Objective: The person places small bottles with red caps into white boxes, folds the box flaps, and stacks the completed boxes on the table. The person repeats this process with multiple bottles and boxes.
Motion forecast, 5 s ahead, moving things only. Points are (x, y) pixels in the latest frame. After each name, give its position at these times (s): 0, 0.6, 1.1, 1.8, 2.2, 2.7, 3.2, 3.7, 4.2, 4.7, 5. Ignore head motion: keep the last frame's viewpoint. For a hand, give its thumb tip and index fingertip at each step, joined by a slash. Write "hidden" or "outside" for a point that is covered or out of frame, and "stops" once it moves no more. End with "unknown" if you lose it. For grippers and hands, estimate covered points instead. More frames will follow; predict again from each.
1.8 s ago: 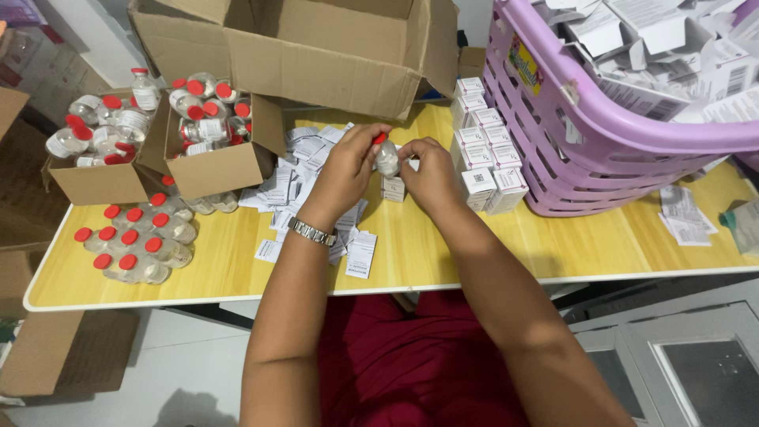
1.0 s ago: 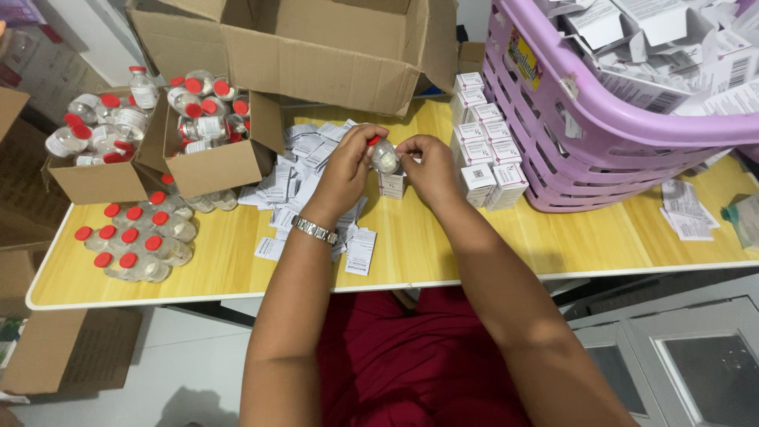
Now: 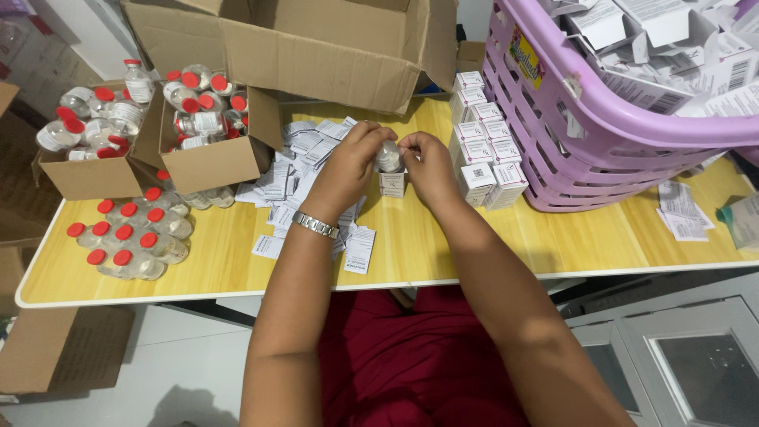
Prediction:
small white medicine box: (393, 181) (396, 182) (397, 178) (390, 178) (386, 169) (389, 165) (390, 170) (384, 164) (402, 133) (455, 118) (458, 120)
left hand: (371, 154)/(393, 134) (385, 157)/(400, 140) (395, 162)/(402, 147) (382, 194)/(372, 127) (381, 178)/(353, 148) (385, 179)/(382, 153) (385, 180)/(363, 154) (385, 174)/(378, 151) (395, 138)/(390, 131) (439, 129)/(447, 108) (400, 149)/(403, 131)
right hand: (404, 152)/(403, 149) (402, 150)/(401, 148) (404, 150)/(400, 147) (396, 151)/(392, 150) (410, 135)/(407, 118) (396, 150)/(418, 114) (392, 149)/(395, 150) (383, 171)/(395, 166) (371, 172)/(372, 164) (384, 163)/(385, 156) (398, 144)/(397, 141)

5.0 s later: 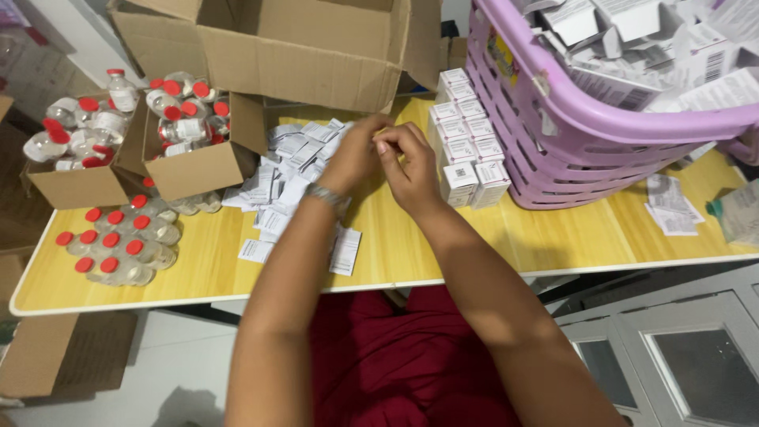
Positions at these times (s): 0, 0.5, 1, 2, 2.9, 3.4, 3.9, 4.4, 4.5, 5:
small clear bottle with red cap: (158, 229) (158, 229) (136, 260) (396, 178) (395, 184) stops
small white medicine box: hidden hidden hidden hidden (637, 75) (417, 42) (380, 145) (369, 162) (371, 161) (374, 151)
left hand: (387, 148)/(390, 130) (291, 195)/(291, 187) (157, 257)/(120, 255) (401, 177)/(385, 170) (620, 64)/(628, 61) (372, 55)/(376, 49) (362, 164)/(349, 126) (368, 172)/(346, 153) (369, 173)/(351, 156) (381, 178)/(377, 167)
right hand: (381, 145)/(379, 141) (341, 254)/(346, 233) (335, 228)/(338, 221) (403, 134)/(402, 135) (386, 148)/(391, 140) (399, 136)/(397, 127) (372, 161)/(395, 115) (365, 174)/(387, 164) (364, 176)/(381, 161) (393, 172)/(406, 155)

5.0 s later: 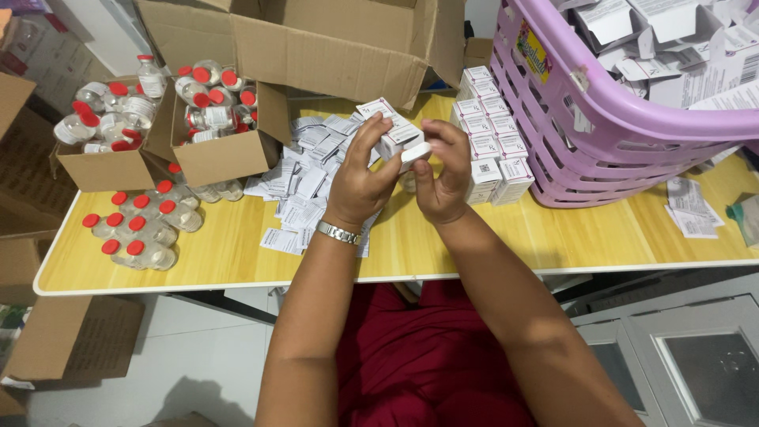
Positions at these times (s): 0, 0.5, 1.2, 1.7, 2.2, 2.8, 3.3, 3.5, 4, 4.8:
small clear bottle with red cap: (409, 181) (409, 181) (409, 181) (409, 181) (409, 181) hidden hidden hidden hidden (427, 136)
small white medicine box: (398, 138) (398, 143) (401, 144) (381, 132) (357, 125) (376, 148) (371, 142) (374, 148) (372, 153) (381, 137)
left hand: (402, 166)/(400, 154) (401, 165)/(390, 162) (411, 172)/(416, 166) (386, 150)/(371, 124) (345, 132)/(347, 113) (369, 154)/(365, 130) (369, 154)/(355, 128) (376, 161)/(366, 123) (380, 182)/(368, 129) (396, 162)/(367, 124)
right hand: (417, 159)/(431, 142) (415, 161)/(416, 148) (427, 159)/(414, 146) (416, 168)/(409, 111) (383, 166)/(382, 133) (398, 146)/(401, 139) (370, 177)/(385, 126) (378, 174)/(386, 137) (392, 164)/(409, 116) (412, 134)/(431, 123)

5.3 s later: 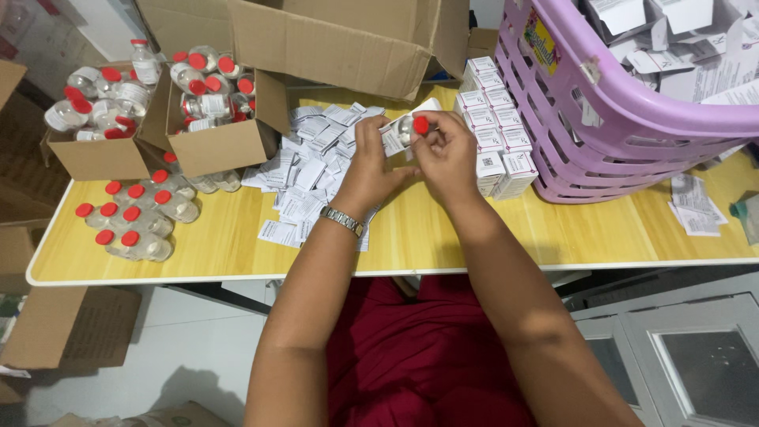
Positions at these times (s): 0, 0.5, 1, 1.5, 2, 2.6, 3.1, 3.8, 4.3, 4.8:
small clear bottle with red cap: (412, 129) (409, 136) (405, 145) (406, 147) (408, 150) (409, 148) (405, 152) stops
small white medicine box: (396, 136) (402, 155) (402, 157) (407, 151) (407, 151) (408, 159) (402, 157) (402, 161) stops
folded white paper leaflet: (367, 206) (367, 206) (367, 206) (367, 206) (369, 215) (425, 129) (408, 138) (395, 135) (399, 141) (396, 144)
left hand: (416, 172)/(386, 122) (408, 170)/(391, 150) (406, 170)/(386, 152) (362, 150)/(364, 128) (393, 157)/(399, 130) (407, 166)/(401, 129) (401, 171)/(392, 131) (401, 174)/(395, 132) (401, 177)/(389, 126) (398, 171)/(389, 122)
right hand: (412, 135)/(414, 118) (404, 139)/(414, 126) (401, 153)/(407, 128) (393, 155)/(395, 156) (372, 222)/(365, 196) (418, 133)/(418, 124) (422, 144)/(409, 136) (410, 142)/(403, 132) (412, 142)/(408, 135) (409, 147)/(402, 142)

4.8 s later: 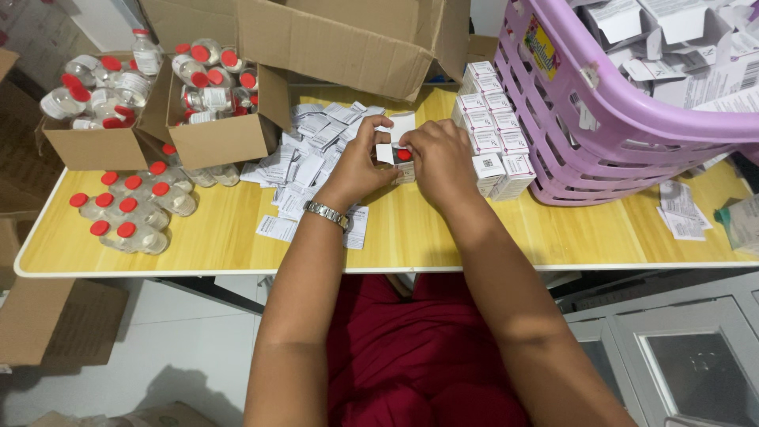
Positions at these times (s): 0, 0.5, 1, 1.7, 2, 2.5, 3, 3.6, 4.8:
left hand: (399, 174)/(391, 125) (403, 180)/(394, 129) (399, 173)/(381, 128) (393, 158)/(378, 131) (395, 165)/(389, 135) (393, 170)/(390, 146) (396, 170)/(385, 142) (394, 170)/(394, 150) (390, 168)/(385, 145)
right hand: (410, 150)/(403, 145) (413, 144)/(409, 141) (408, 152)/(404, 147) (431, 145)/(431, 124) (414, 141)/(414, 128) (411, 145)/(406, 130) (399, 151)/(403, 150) (408, 136)/(410, 123) (397, 150)/(396, 148)

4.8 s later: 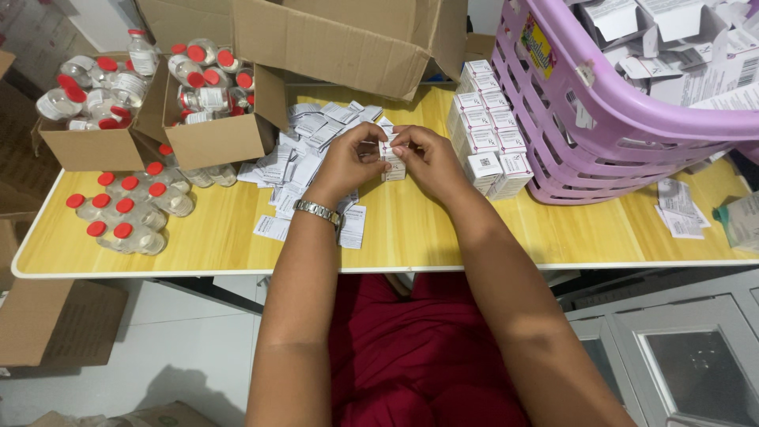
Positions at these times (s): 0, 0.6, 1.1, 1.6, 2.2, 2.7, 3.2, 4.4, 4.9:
small white medicine box: (393, 161) (387, 159) (416, 130) (434, 97) (452, 93) (452, 93) (452, 93) (452, 93) hidden
pile of folded white paper leaflets: (301, 167) (301, 167) (301, 167) (301, 167) (301, 167) (314, 179) (333, 158) stops
left hand: (388, 168)/(383, 145) (389, 162)/(382, 146) (411, 131)/(409, 123) (433, 108)/(430, 85) (403, 144)/(409, 124) (309, 249)/(283, 204) (351, 189)/(352, 156) outside outside
right hand: (394, 149)/(394, 147) (399, 160)/(398, 158) (396, 169)/(395, 168) (404, 164)/(401, 164) (403, 156)/(403, 147) (354, 247)/(353, 216) (371, 204)/(379, 186) (393, 176)/(391, 162) (394, 168)/(391, 149)

